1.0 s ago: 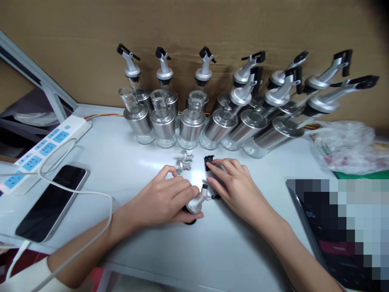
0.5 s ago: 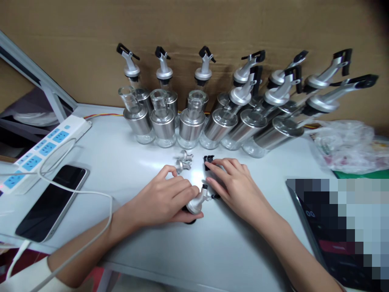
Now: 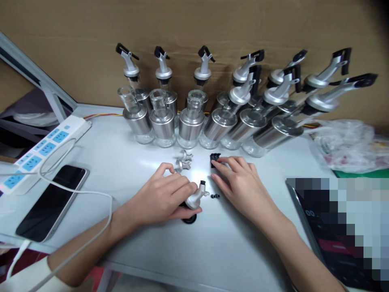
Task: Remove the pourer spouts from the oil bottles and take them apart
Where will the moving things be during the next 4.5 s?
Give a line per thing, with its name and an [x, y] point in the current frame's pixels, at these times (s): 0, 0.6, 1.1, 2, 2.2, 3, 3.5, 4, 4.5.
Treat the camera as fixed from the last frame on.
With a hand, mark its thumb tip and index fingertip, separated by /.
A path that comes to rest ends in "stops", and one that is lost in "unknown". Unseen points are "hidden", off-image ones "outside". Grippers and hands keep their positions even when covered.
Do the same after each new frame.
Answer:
black ribbed spout stopper: [185, 205] [179, 202] [180, 195] [181, 184] stops
small black nozzle tip: [202, 182] [203, 187] [207, 185] [213, 183] [212, 188] [211, 194] stops
left hand: [200, 205]/[192, 194] [186, 201]/[192, 192] [185, 201]/[190, 199] [182, 191]/[193, 189] stops
right hand: [213, 174]/[211, 163] [205, 190]/[196, 186] [205, 196]/[212, 213] [221, 182]/[211, 186] [219, 186]/[209, 190] [211, 195]/[213, 202] [213, 195]/[220, 202] [213, 197]/[218, 199] [211, 197]/[215, 199]

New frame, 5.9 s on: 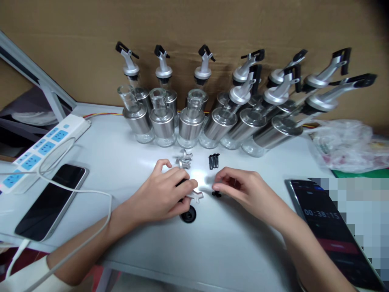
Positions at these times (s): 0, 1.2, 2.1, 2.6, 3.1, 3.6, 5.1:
silver pourer spout body: [195, 195] [210, 200] [194, 184] [202, 187] [201, 189] [200, 187] [198, 195]
black ribbed spout stopper: [182, 183] [208, 214] [203, 191] [211, 193] [211, 192] [211, 189] [210, 197]
left hand: [186, 191]/[193, 188] [196, 201]/[199, 199] [193, 190]/[187, 192] [188, 185]/[195, 182] [187, 183]/[193, 184] [190, 186]/[192, 184] [196, 197]/[184, 194]
right hand: [210, 187]/[216, 189] [213, 180]/[218, 199] [200, 198]/[204, 190] [210, 195]/[209, 197] [212, 196]/[218, 194] [209, 195]/[205, 185] [207, 203]/[209, 200]

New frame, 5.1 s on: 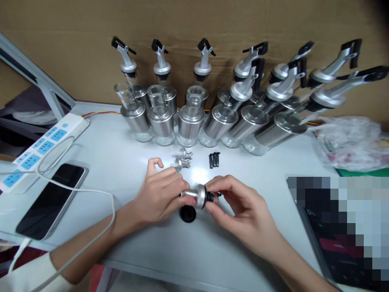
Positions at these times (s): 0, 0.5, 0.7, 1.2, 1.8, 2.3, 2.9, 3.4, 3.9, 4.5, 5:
silver pourer spout body: [198, 195] [195, 197] [194, 197] [195, 196] [200, 194] [197, 199] [196, 196] [196, 194] [196, 201] [161, 175] [165, 170]
black ribbed spout stopper: [209, 197] [205, 200] [203, 200] [209, 202] [212, 198] [211, 203] [205, 199] [210, 198] [204, 198] [224, 192] [203, 205]
left hand: [195, 198]/[184, 194] [191, 186]/[171, 201] [191, 183]/[168, 199] [191, 198]/[188, 189] [197, 196]/[191, 187] [196, 206]/[185, 192] [187, 188]/[177, 198] [191, 199]/[185, 189] [191, 192]/[184, 180] [167, 150]/[162, 170] [168, 156]/[170, 152]
right hand: [206, 203]/[208, 200] [205, 208]/[207, 214] [207, 204]/[204, 219] [208, 208]/[207, 192] [209, 205]/[216, 201] [211, 211]/[220, 210] [209, 205]/[206, 215] [209, 202]/[209, 194] [207, 196]/[203, 185] [222, 191]/[219, 195] [211, 203]/[198, 197]

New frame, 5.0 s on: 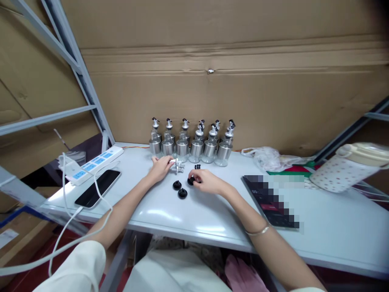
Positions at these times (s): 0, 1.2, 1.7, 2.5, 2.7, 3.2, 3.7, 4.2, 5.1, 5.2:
silver pourer spout body: [172, 161] [170, 166] [164, 167] [149, 170] [149, 170] [149, 170] [149, 170] [149, 170] [149, 170] [155, 170]
black ribbed spout stopper: [191, 181] [184, 187] stops
glass oil bottle with steel sleeve: [196, 151] [196, 151] [195, 151] [191, 150] [194, 155] [196, 179] [192, 172] [186, 176] [188, 156] [192, 152]
silver pourer spout with black stopper: [199, 132] [199, 132] [199, 131] [204, 122] [206, 125] [208, 133] [207, 132] [209, 133] [202, 135] [202, 134]
black spout lever cap: [200, 127] [200, 127] [200, 125] [206, 110] [207, 115] [211, 118] [217, 126] [223, 133] hidden hidden
left hand: [173, 162]/[173, 163] [172, 166]/[173, 165] [175, 166]/[176, 162] [200, 162]/[190, 149] [204, 166]/[194, 151] [186, 193]/[206, 183] [182, 179]/[203, 176] [182, 183]/[199, 176] [178, 153]/[175, 147] [166, 153]/[164, 151]
right hand: [196, 183]/[189, 182] [198, 159]/[195, 160] [195, 133]/[198, 130] [188, 118]/[201, 117] [193, 122]/[202, 124] [195, 126]/[205, 131] [205, 109]/[209, 125] [214, 119]/[211, 132] [191, 139]/[192, 129] [193, 136]/[196, 128]

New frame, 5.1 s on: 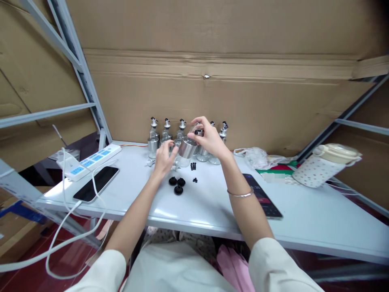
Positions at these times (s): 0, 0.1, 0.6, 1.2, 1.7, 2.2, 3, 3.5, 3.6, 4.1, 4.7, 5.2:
silver pourer spout body: [150, 163] [155, 163] [174, 163] [176, 164] hidden hidden hidden hidden hidden hidden hidden hidden
silver pourer spout with black stopper: [198, 132] [198, 132] [197, 138] [196, 138] [196, 150] [183, 156] [181, 160] [178, 158] [179, 159] [180, 160] [182, 162] [184, 163]
black spout lever cap: hidden hidden hidden hidden hidden [188, 151] [195, 161] [198, 166] [197, 166] stops
left hand: [176, 150]/[173, 145] [164, 150]/[162, 149] [174, 158]/[171, 160] [179, 169]/[179, 165] [182, 167]/[179, 160] [183, 161]/[184, 156] [185, 161]/[182, 163] [182, 159]/[179, 160] [182, 159]/[180, 160] [183, 161]/[181, 162] [185, 164]/[183, 165] [186, 165]/[184, 166]
right hand: [188, 136]/[190, 127] [190, 134]/[193, 126] [194, 140]/[193, 134] [194, 141]/[193, 133] [190, 151]/[196, 146] [186, 156]/[187, 151] [198, 151]/[196, 160] [202, 169]/[198, 169] [203, 169]/[196, 168] [203, 167]/[192, 167] [196, 166]/[190, 166] [197, 166]/[191, 167]

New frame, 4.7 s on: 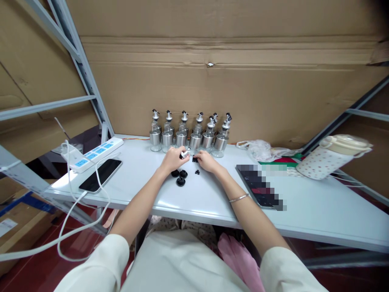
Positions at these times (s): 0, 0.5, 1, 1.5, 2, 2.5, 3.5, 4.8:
small black nozzle tip: [188, 150] [190, 150] [192, 153] [192, 154] [192, 155] [193, 158] [193, 151] [199, 167]
right hand: [199, 158]/[192, 158] [200, 158]/[193, 160] [192, 148]/[193, 155] [193, 150]/[197, 157] [191, 152]/[197, 158] [186, 152]/[198, 159] [191, 146]/[197, 157] [202, 169]/[200, 169]

